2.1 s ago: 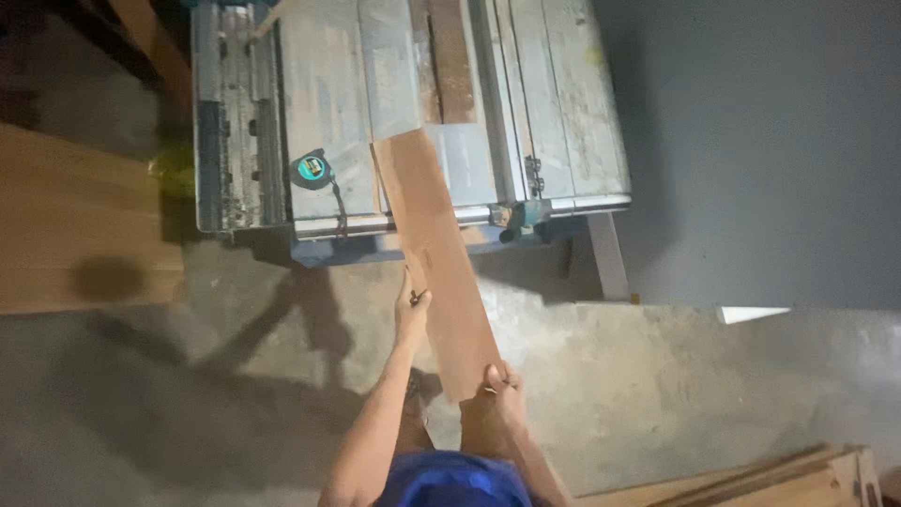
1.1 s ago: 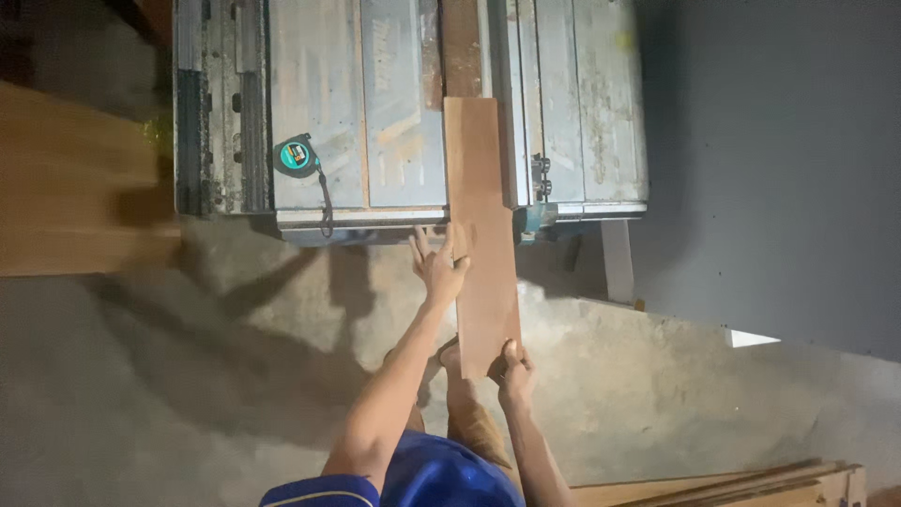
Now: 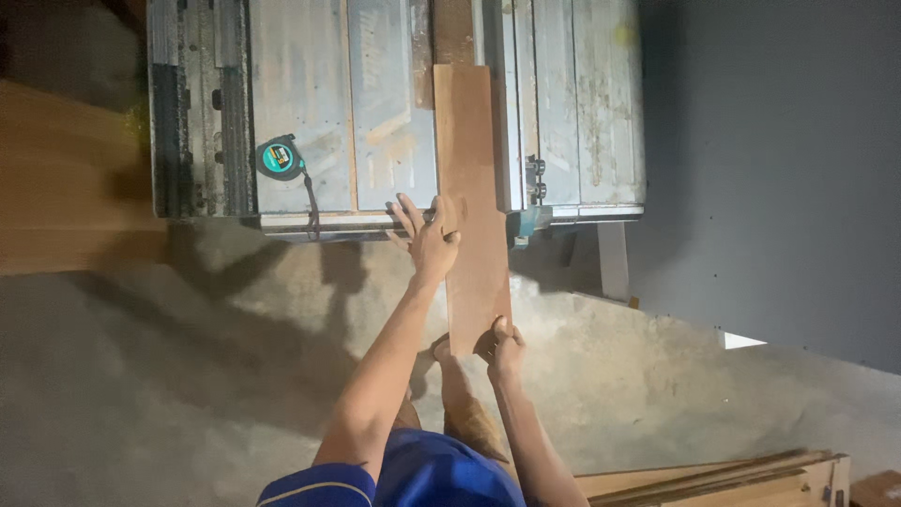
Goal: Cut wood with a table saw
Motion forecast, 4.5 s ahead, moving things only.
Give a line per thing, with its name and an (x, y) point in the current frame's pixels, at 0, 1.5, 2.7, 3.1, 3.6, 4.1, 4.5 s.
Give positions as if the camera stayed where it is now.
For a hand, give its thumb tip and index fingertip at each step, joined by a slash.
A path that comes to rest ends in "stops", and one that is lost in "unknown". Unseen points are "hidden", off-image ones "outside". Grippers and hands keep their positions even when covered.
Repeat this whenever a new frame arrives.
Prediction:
reddish-brown wooden board: (472, 208) (469, 154) (467, 105) (468, 94) (467, 85) (464, 69) (465, 48)
left hand: (458, 235)/(438, 199) (455, 309)/(473, 244) (454, 258)/(474, 194) (456, 255)/(475, 185) (442, 235)/(436, 187) (329, 213)/(282, 154) (332, 212)/(284, 154)
right hand: (503, 320)/(495, 332) (498, 265)/(506, 275) (464, 267)/(471, 220) (468, 249)/(473, 208) (468, 238)/(473, 193) (476, 211)/(472, 171) (468, 198)/(469, 152)

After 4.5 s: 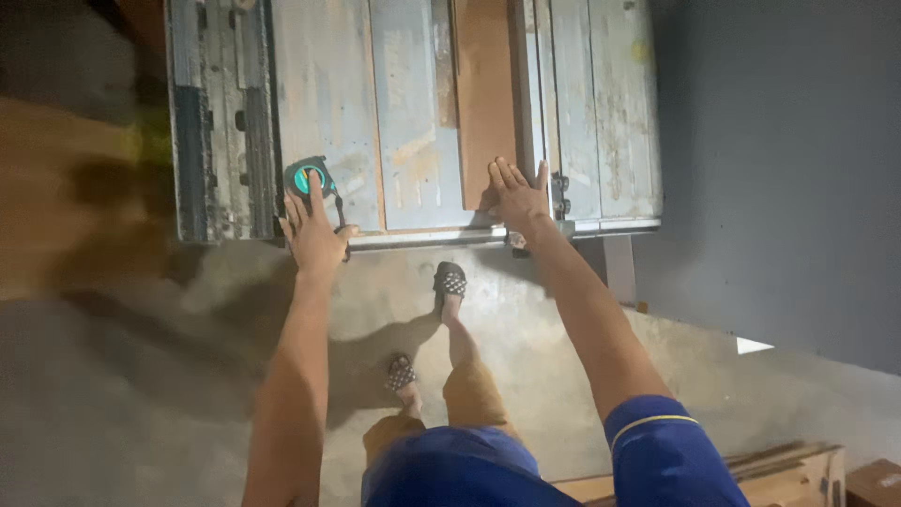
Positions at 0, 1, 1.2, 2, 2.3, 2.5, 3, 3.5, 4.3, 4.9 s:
reddish-brown wooden board: (487, 68) (485, 35) (483, 29) (479, 6) outside outside outside outside outside outside
left hand: (358, 232)/(311, 177) (356, 233)/(310, 178) (357, 233)/(310, 178) (359, 230)/(306, 176) (354, 228)/(304, 173) (354, 228)/(305, 171) (356, 230)/(304, 175) (345, 236)/(300, 190) (344, 246)/(299, 208) (346, 237)/(300, 204)
right hand: (489, 214)/(489, 168) (489, 156)/(486, 116) (488, 147)/(485, 105) (476, 110)/(475, 59) (474, 98)/(472, 48) (475, 97)/(471, 47) (471, 64)/(467, 14) outside outside outside

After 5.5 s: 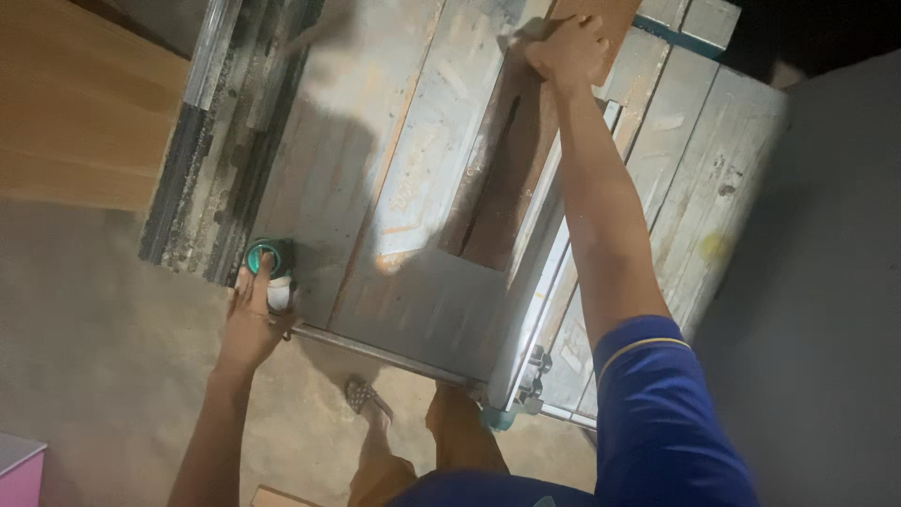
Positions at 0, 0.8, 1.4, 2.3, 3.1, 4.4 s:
reddish-brown wooden board: (598, 10) (701, 35) outside outside outside (337, 273)
metal rip fence with teal clamp: (546, 253) (546, 253) (546, 253) (546, 253) hidden (588, 322)
left hand: (300, 321)/(266, 261) (298, 315)/(267, 253) outside outside outside outside/(300, 506)
right hand: (511, 37)/(587, 9) (699, 115)/(685, 109) outside outside outside (508, 393)/(526, 382)

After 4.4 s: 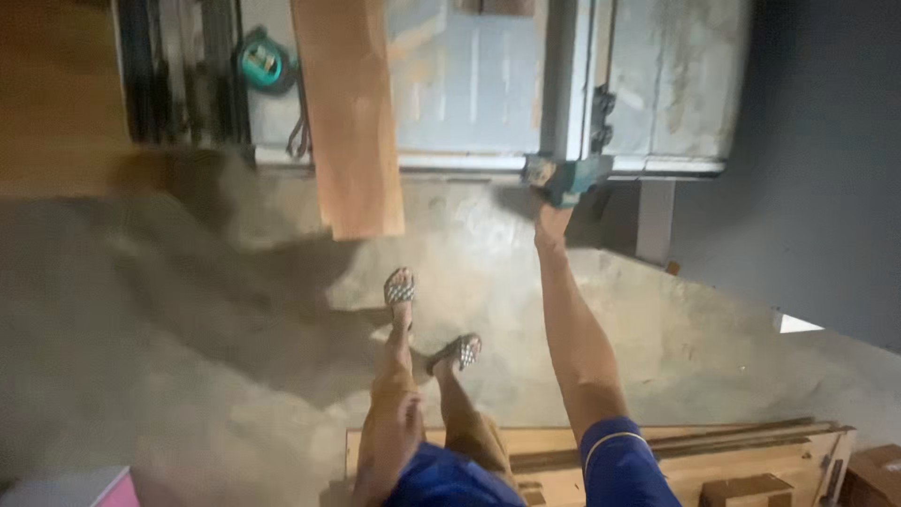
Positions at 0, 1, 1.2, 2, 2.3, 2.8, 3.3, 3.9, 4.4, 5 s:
reddish-brown wooden board: (345, 77) (345, 77) (345, 77) (345, 77) (345, 77) (345, 77) (345, 77) (345, 77) (348, 211) (452, 323)
metal rip fence with teal clamp: (574, 39) (509, 100) (504, 91) (492, 67) (490, 38) (482, 23) (480, 37) (520, 34) stops
left hand: (413, 402)/(412, 396) (501, 202)/(508, 176) (500, 191)/(513, 175) (505, 190)/(511, 170) (548, 166)/(515, 126) (546, 157)/(512, 121) (550, 164)/(522, 119) (432, 227)/(412, 199) (359, 295)/(343, 268) (450, 385)/(431, 347)
right hand: (543, 197)/(554, 181) (523, 218)/(523, 217) (520, 220)/(533, 213) (518, 224)/(532, 207) (520, 224)/(529, 221) (542, 206)/(538, 200) (552, 203)/(533, 199) (440, 251)/(425, 251) (406, 329)/(430, 306) (506, 421)/(510, 373)

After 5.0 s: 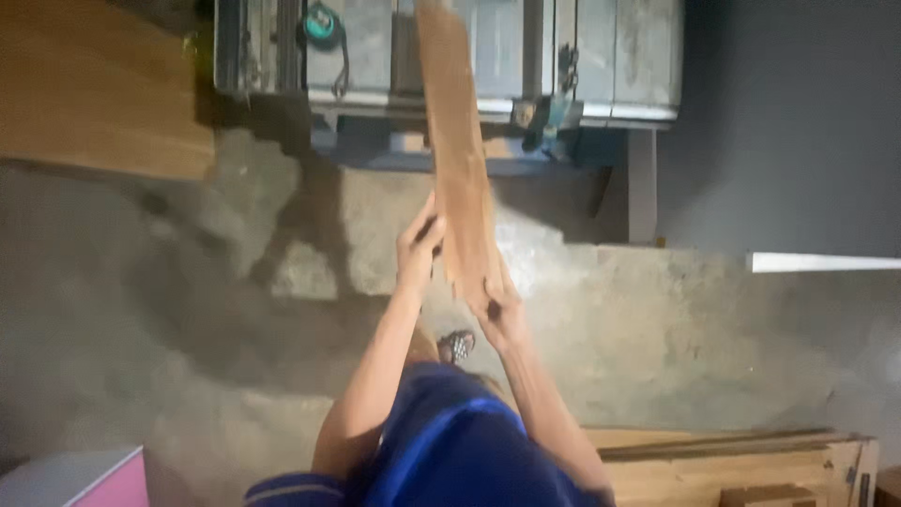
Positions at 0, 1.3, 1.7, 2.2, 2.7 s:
reddish-brown wooden board: (459, 155) (467, 156) (467, 160) (444, 161) (423, 166)
left hand: (447, 222)/(436, 202) (475, 243)/(466, 226) (475, 262)/(466, 227) (424, 275)/(419, 248) (421, 267)/(421, 269)
right hand: (485, 282)/(494, 255) (485, 288)/(477, 286) (485, 287)/(474, 284) (461, 300)/(486, 267) (420, 319)/(449, 283)

